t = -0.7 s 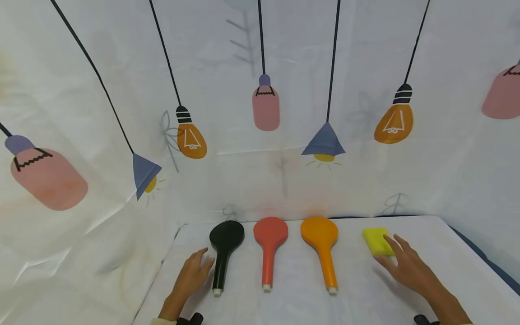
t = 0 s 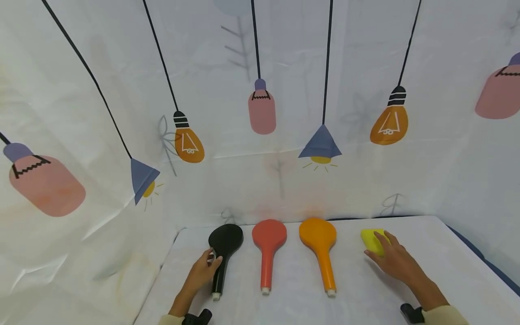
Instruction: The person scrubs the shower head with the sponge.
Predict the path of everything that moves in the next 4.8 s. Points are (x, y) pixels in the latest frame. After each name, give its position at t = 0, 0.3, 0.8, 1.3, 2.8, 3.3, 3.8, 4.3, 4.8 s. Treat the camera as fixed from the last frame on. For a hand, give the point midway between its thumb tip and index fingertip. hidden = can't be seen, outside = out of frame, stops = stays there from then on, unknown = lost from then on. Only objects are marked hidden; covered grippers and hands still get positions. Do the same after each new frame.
black shower head: (223, 251) (223, 251) (223, 251) (223, 251) (245, 243) (270, 246) (280, 253) (282, 257) (283, 259)
yellow sponge: (375, 240) (375, 240) (375, 240) (375, 240) (366, 235) (343, 231) (311, 239) (297, 247) (296, 247)
left hand: (215, 256) (216, 256) (216, 257) (218, 258) (239, 251) (264, 256) (275, 263) (279, 264) (280, 265)
right hand: (375, 247) (375, 245) (376, 246) (377, 247) (369, 242) (345, 239) (313, 249) (296, 262) (292, 266)

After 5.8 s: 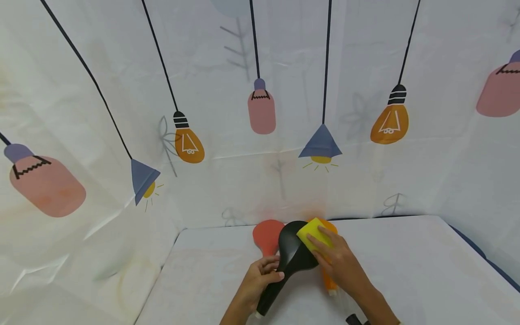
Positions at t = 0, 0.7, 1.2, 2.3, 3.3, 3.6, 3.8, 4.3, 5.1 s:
black shower head: (291, 258) (294, 260) (291, 260) (295, 261) (300, 270) (302, 270) (302, 270) (301, 268) (301, 259)
yellow sponge: (315, 236) (322, 235) (313, 238) (288, 259) (312, 237) (322, 233) (323, 232) (318, 233) (284, 261)
left hand: (284, 269) (285, 271) (285, 271) (287, 271) (292, 278) (293, 279) (292, 279) (292, 278) (288, 273)
right hand: (313, 250) (320, 245) (309, 252) (287, 280) (310, 253) (320, 245) (321, 244) (315, 247) (283, 281)

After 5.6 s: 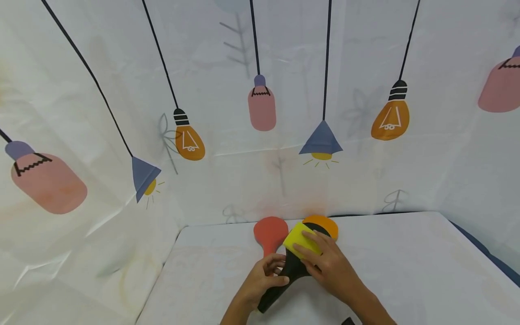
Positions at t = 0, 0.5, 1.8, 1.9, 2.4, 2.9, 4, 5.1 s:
black shower head: (297, 264) (298, 260) (289, 249) (289, 249) (285, 251) (290, 252) (287, 251) (280, 251)
yellow sponge: (302, 241) (322, 229) (287, 251) (287, 252) (303, 238) (325, 227) (321, 226) (296, 241)
left hand: (290, 271) (287, 270) (279, 261) (280, 261) (279, 260) (281, 263) (278, 260) (274, 257)
right hand: (301, 259) (322, 242) (285, 271) (284, 272) (300, 254) (324, 240) (320, 240) (294, 261)

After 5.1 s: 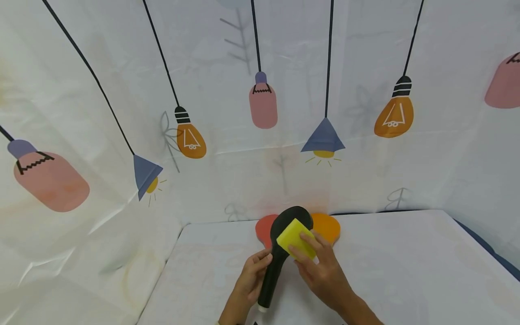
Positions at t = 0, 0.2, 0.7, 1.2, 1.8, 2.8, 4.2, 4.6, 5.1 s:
black shower head: (281, 249) (281, 249) (283, 241) (285, 241) (282, 246) (288, 249) (284, 246) (287, 247) (295, 255)
yellow sponge: (297, 239) (291, 244) (279, 260) (282, 257) (295, 245) (317, 227) (309, 239) (321, 232) (330, 228)
left hand: (276, 255) (276, 256) (274, 257) (275, 257) (277, 257) (280, 263) (279, 257) (279, 260) (284, 266)
right hand: (295, 259) (290, 265) (277, 281) (282, 278) (295, 264) (318, 243) (310, 256) (325, 244) (336, 237)

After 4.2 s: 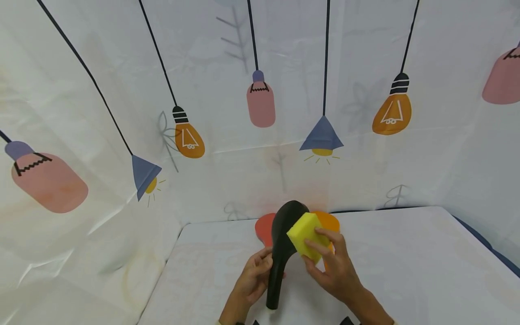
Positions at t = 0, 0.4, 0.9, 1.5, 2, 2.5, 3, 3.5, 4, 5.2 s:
black shower head: (284, 245) (286, 245) (294, 253) (290, 248) (283, 242) (286, 242) (290, 246) (294, 248) (297, 250) (296, 255)
yellow sponge: (308, 237) (319, 230) (329, 226) (326, 225) (322, 226) (324, 233) (327, 234) (329, 230) (328, 227) (324, 230)
left hand: (278, 256) (279, 258) (284, 264) (280, 260) (275, 257) (276, 260) (279, 263) (281, 265) (284, 267) (286, 270)
right hand: (309, 254) (324, 242) (335, 235) (332, 231) (329, 228) (330, 226) (333, 226) (335, 224) (335, 225) (326, 235)

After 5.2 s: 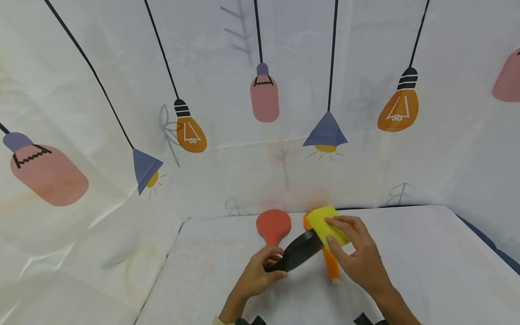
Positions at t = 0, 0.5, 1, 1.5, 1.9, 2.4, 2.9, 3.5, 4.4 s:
black shower head: (298, 253) (295, 256) (298, 257) (303, 256) (304, 258) (302, 258) (300, 258) (293, 255) (288, 238)
yellow sponge: (328, 227) (312, 237) (316, 235) (334, 223) (336, 222) (332, 224) (325, 228) (312, 234) (293, 250)
left hand: (288, 267) (290, 267) (293, 269) (296, 271) (296, 273) (297, 270) (297, 275) (287, 259) (286, 260)
right hand: (330, 233) (310, 250) (314, 246) (335, 233) (340, 230) (335, 232) (321, 240) (312, 251) (295, 269)

